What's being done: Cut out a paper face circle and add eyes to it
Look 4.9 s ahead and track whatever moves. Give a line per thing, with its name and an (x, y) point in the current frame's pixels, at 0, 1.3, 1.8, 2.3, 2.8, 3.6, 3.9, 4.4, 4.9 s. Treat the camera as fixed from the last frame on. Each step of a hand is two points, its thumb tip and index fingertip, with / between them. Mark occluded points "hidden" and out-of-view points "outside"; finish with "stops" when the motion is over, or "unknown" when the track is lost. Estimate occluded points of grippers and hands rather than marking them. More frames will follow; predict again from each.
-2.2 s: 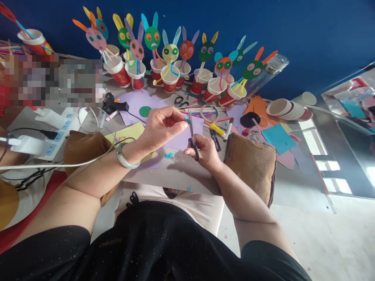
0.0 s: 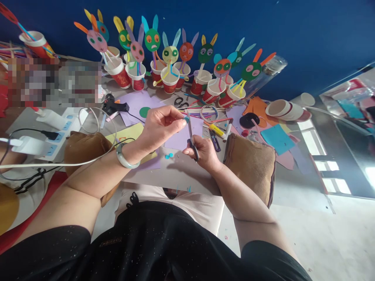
black-handled scissors: (192, 140) (191, 141) (191, 140) (206, 142) (188, 143) (201, 137) (203, 135) (196, 132) (191, 163)
small blue paper circle: (187, 120) (185, 119) (185, 119) (186, 123) hidden hidden hidden hidden (165, 153)
left hand: (186, 121)/(181, 123) (182, 120)/(180, 121) (182, 119)/(180, 120) (183, 124)/(182, 127) (160, 150)/(163, 154) (178, 144)/(177, 146) (183, 143)/(179, 145) (162, 149)/(165, 151) (159, 142)/(164, 146)
right hand: (180, 150)/(194, 150) (180, 151)/(194, 150) (181, 151)/(192, 151) (185, 149)/(195, 147) (182, 153)/(181, 143) (179, 146)/(192, 141) (180, 144)/(192, 141) (178, 141)/(191, 140) (194, 185)/(189, 175)

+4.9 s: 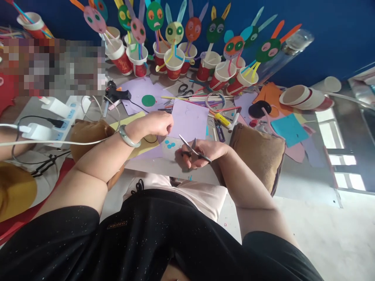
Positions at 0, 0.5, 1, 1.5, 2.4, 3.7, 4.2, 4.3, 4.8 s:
black-handled scissors: (193, 151) (191, 170) (227, 110) (228, 110) (244, 112) (195, 124) (195, 123) stops
lavender paper sheet with drawn circles: (189, 120) (189, 120) (188, 121) (184, 70) (208, 75) (189, 60) (183, 86) (183, 85) (184, 83)
left hand: (162, 131)/(167, 135) (164, 131)/(166, 134) (169, 115)/(170, 114) (180, 101)/(177, 99) (192, 106)/(187, 113) (191, 108)/(182, 118) (194, 109)/(181, 121) stops
right hand: (195, 173)/(191, 164) (201, 191)/(191, 174) (203, 115)/(207, 119) (209, 108)/(214, 115) (219, 107)/(228, 111) (185, 130)/(186, 135) (185, 130)/(186, 135) stops

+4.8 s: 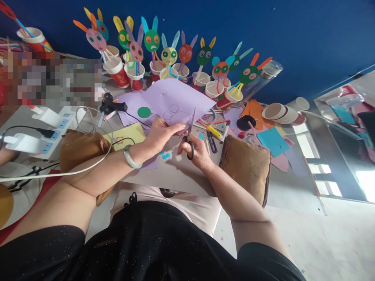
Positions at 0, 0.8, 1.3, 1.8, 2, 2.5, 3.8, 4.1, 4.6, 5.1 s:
lavender paper sheet with drawn circles: (178, 100) (177, 97) (177, 96) (176, 93) (176, 93) (177, 92) (183, 87) (187, 87) (186, 97) (185, 100)
left hand: (188, 124)/(176, 133) (187, 123)/(179, 133) (186, 119)/(177, 131) (186, 118)/(173, 129) (188, 118)/(173, 128) (186, 117)/(177, 125) (181, 114)/(177, 114) (183, 112)/(177, 113) (186, 115)/(179, 117) (187, 117)/(179, 118)
right hand: (181, 144)/(182, 149) (182, 141)/(186, 149) (183, 140)/(187, 149) (182, 141)/(187, 149) (182, 142)/(187, 149) (183, 141)/(188, 149) (183, 143)/(192, 149) (183, 144)/(191, 150) (182, 145)/(188, 150) (184, 145)/(187, 149)

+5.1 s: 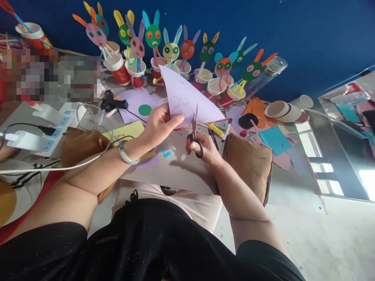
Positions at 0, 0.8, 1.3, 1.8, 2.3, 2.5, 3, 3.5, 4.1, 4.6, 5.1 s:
lavender paper sheet with drawn circles: (187, 98) (188, 94) (187, 93) (189, 93) (191, 94) (192, 99) (194, 100) (194, 100) (196, 101) (200, 97) (206, 98)
right hand: (186, 143)/(189, 147) (186, 142)/(193, 147) (186, 142)/(193, 147) (186, 142)/(195, 148) (187, 143)/(196, 149) (186, 145)/(194, 149) (187, 143)/(194, 150) (188, 144)/(196, 148) (188, 145)/(195, 147) (187, 145)/(195, 149) (189, 147)/(198, 150)

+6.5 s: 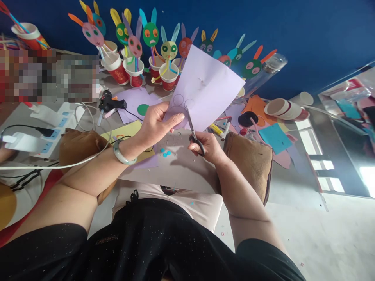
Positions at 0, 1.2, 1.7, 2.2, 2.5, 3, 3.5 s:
lavender paper sheet with drawn circles: (205, 87) (212, 97) (215, 99) (211, 107) stops
left hand: (191, 114)/(175, 121) (183, 120)/(170, 126) (187, 117)/(170, 124) (183, 122)/(173, 128) (182, 123)/(174, 129) (184, 124)/(174, 130) (186, 123)/(173, 130)

